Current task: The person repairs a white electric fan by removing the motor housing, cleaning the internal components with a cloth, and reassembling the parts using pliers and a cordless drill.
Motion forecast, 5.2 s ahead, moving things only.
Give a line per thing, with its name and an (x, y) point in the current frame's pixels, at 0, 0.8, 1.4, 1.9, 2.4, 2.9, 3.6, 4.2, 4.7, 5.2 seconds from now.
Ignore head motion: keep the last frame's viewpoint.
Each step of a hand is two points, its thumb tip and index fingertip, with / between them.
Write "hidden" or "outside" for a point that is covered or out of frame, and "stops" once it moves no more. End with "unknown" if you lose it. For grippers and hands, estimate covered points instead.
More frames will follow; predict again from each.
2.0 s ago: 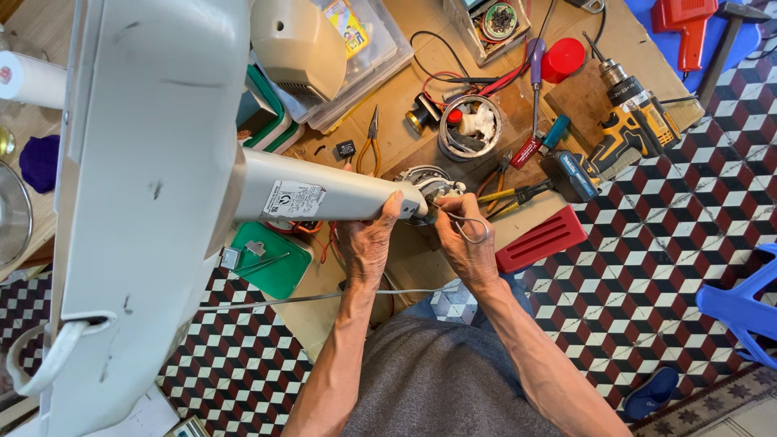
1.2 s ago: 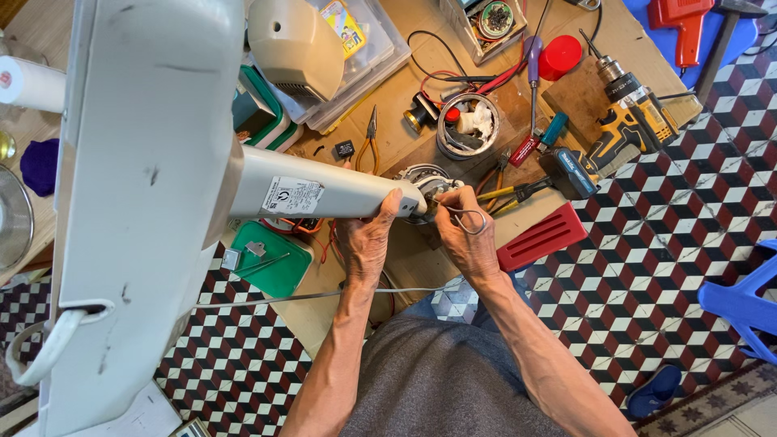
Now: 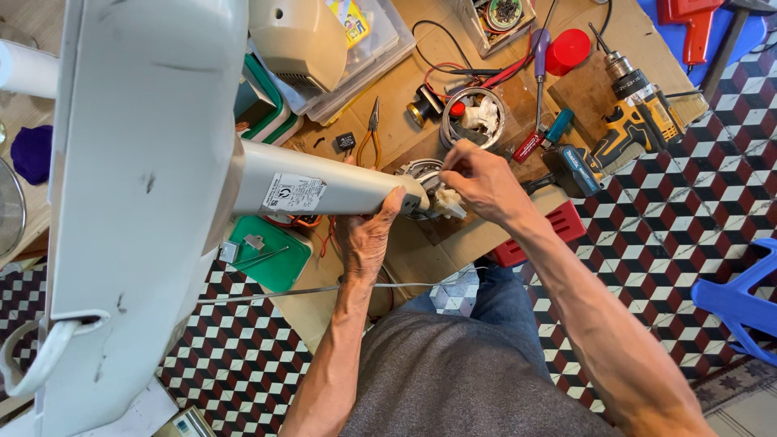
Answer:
white electric fan: (222, 183) (241, 181) (232, 179) (234, 178) (221, 179) (232, 182) (248, 185) (246, 183) (246, 181) (257, 163)
looped piece of white wire: (452, 158) (444, 179) (432, 176) (426, 140) (481, 166) (452, 177) (401, 140) (430, 142) (500, 166) (465, 176)
right hand: (445, 177)/(450, 173) (433, 194)/(437, 188) (433, 197)/(431, 190) (428, 181)/(432, 175) (444, 188)/(448, 183) (435, 192)/(439, 185) (426, 179)/(422, 169) (435, 185)/(439, 179) (453, 185)/(455, 184) (446, 193)/(447, 185)

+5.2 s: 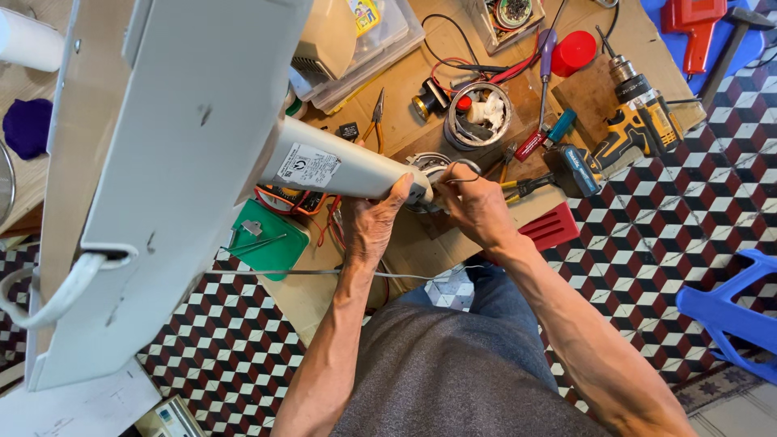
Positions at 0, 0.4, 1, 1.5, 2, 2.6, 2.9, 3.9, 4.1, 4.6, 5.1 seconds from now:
white electric fan: (253, 148) (250, 112) (246, 111) (251, 111) (261, 110) (274, 109) (270, 113) (269, 124) (272, 125) (266, 125) (252, 119)
looped piece of white wire: (460, 172) (424, 129) (450, 126) (488, 147) (460, 149) (434, 122) (441, 130) (438, 122) (419, 114) (440, 117) (415, 109)
left hand: (409, 185)/(364, 153) (407, 165)/(396, 163) (413, 164)/(402, 158) (415, 160)/(406, 158) (419, 159)/(399, 158) (421, 159)/(398, 152) (420, 161)/(408, 162) (419, 165)/(405, 162) (421, 166)/(407, 164) (417, 167)/(417, 172) (416, 164)/(400, 161)
right hand: (440, 188)/(442, 180) (427, 166)/(425, 158) (447, 150)/(451, 148) (449, 173)/(453, 168) (444, 173)/(443, 166) (439, 163)/(444, 162) (439, 167)/(440, 160) (444, 164)/(442, 158) (432, 166)/(430, 163) (441, 169)/(440, 163) (430, 166)/(431, 162)

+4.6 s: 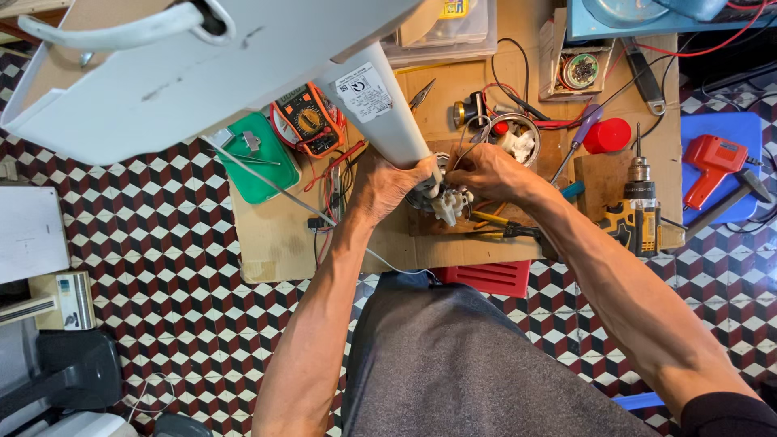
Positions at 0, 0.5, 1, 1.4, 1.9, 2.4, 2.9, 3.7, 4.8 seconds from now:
white electric fan: (322, 49) (311, 36) (325, 33) (330, 36) (323, 32) (313, 22) (314, 25) (295, 13) (296, 98)
looped piece of white wire: (475, 134) (457, 115) (475, 127) (487, 136) (608, 181) (623, 162) (541, 145) (565, 128) (565, 128)
orange-handled needle-nose pliers: (418, 98) (418, 98) (418, 98) (418, 98) (418, 98) (418, 98) (418, 98) (418, 98) (425, 79)
left hand: (436, 161)/(433, 167) (436, 160)/(422, 151) (442, 157)/(423, 145) (442, 159)/(418, 137) (445, 159)/(424, 149) (444, 158)/(423, 147) (443, 153)/(425, 146) (444, 164)/(418, 146) (439, 162)/(418, 156)
right hand: (453, 179)/(454, 174) (443, 172)/(446, 170) (451, 172)/(457, 172) (456, 174)/(458, 181) (546, 173)/(547, 174) (562, 155)/(565, 157) (523, 148)/(528, 138) (511, 228)/(508, 221) (418, 76)/(427, 79)

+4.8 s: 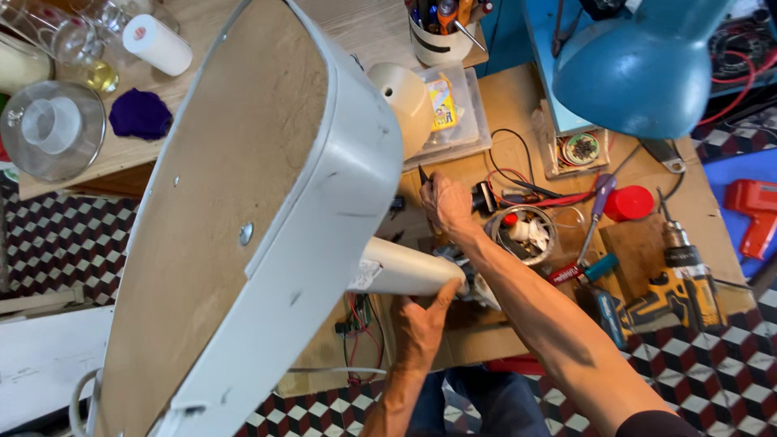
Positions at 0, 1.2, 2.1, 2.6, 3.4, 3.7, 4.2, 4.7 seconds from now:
white electric fan: (318, 249) (302, 193) (304, 226) (289, 227) (272, 243) (266, 262) (268, 274) (264, 274)
orange-handled needle-nose pliers: (430, 194) (523, 372) (492, 337) (515, 339) (497, 338) (498, 337) (493, 342) (491, 341)
left hand: (455, 287)/(435, 278) (476, 289)/(426, 266) (477, 286)/(456, 279) (468, 288)/(446, 275) (470, 297)/(443, 284) (468, 306)/(453, 280) (475, 301)/(449, 285) (462, 310)/(461, 288)
right hand: (423, 190)/(432, 189) (508, 372)/(504, 386) (486, 347)/(473, 357) (513, 349)/(498, 359) (493, 347)/(480, 369) (498, 348)/(478, 358) (494, 356)/(478, 366) (489, 353)/(477, 373)

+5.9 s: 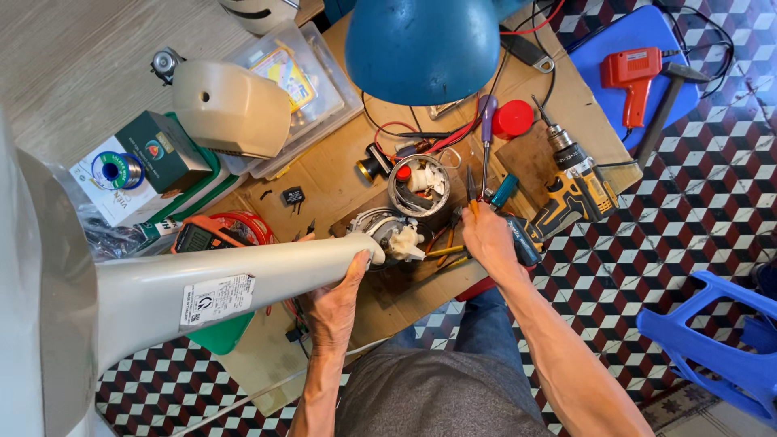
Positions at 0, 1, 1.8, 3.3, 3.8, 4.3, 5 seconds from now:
white electric fan: (128, 310) (142, 313) (160, 318) (176, 314) (176, 311) (183, 305) (108, 387)
looped piece of white wire: (448, 159) (490, 237) (434, 273) (351, 217) (337, 221) (335, 232) (336, 248)
orange-handled needle-nose pliers: (472, 202) (455, 234) stops
left hand: (366, 256)/(326, 240) (363, 267)/(334, 245) (353, 285)/(361, 269) (364, 283)/(348, 263) (308, 276)/(320, 239) (328, 220)/(334, 211) (322, 234)/(327, 230)
right hand: (465, 207)/(473, 210) (442, 242)/(442, 230) (395, 263)/(400, 260) (384, 244)/(383, 240) (380, 250)/(372, 247) (370, 246)/(373, 244) (235, 358)/(230, 306)

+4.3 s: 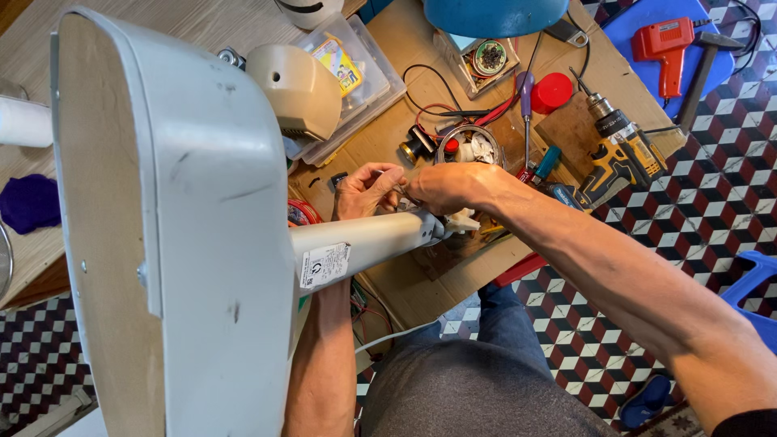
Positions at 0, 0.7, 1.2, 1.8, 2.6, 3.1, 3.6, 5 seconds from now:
white electric fan: (267, 257) (238, 286) (237, 288) (238, 287) (246, 284) (270, 205) (308, 192) (212, 248)
looped piece of white wire: (401, 191) (407, 198) (391, 203) (386, 195) (314, 179) hidden hidden (470, 214)
left hand: (397, 176)/(399, 171) (394, 185)/(397, 184) (370, 191)/(378, 190) (361, 178)/(367, 180) (297, 243)/(300, 210) (275, 196)/(289, 170) (294, 185)/(307, 160) (307, 212)/(262, 207)
right hand: (433, 205)/(434, 205) (332, 281)/(337, 219) (338, 287)/(337, 221) (346, 286)/(342, 218) (346, 281)/(343, 216) (345, 135)/(347, 156) (361, 126)/(361, 124) (476, 215)/(469, 218)

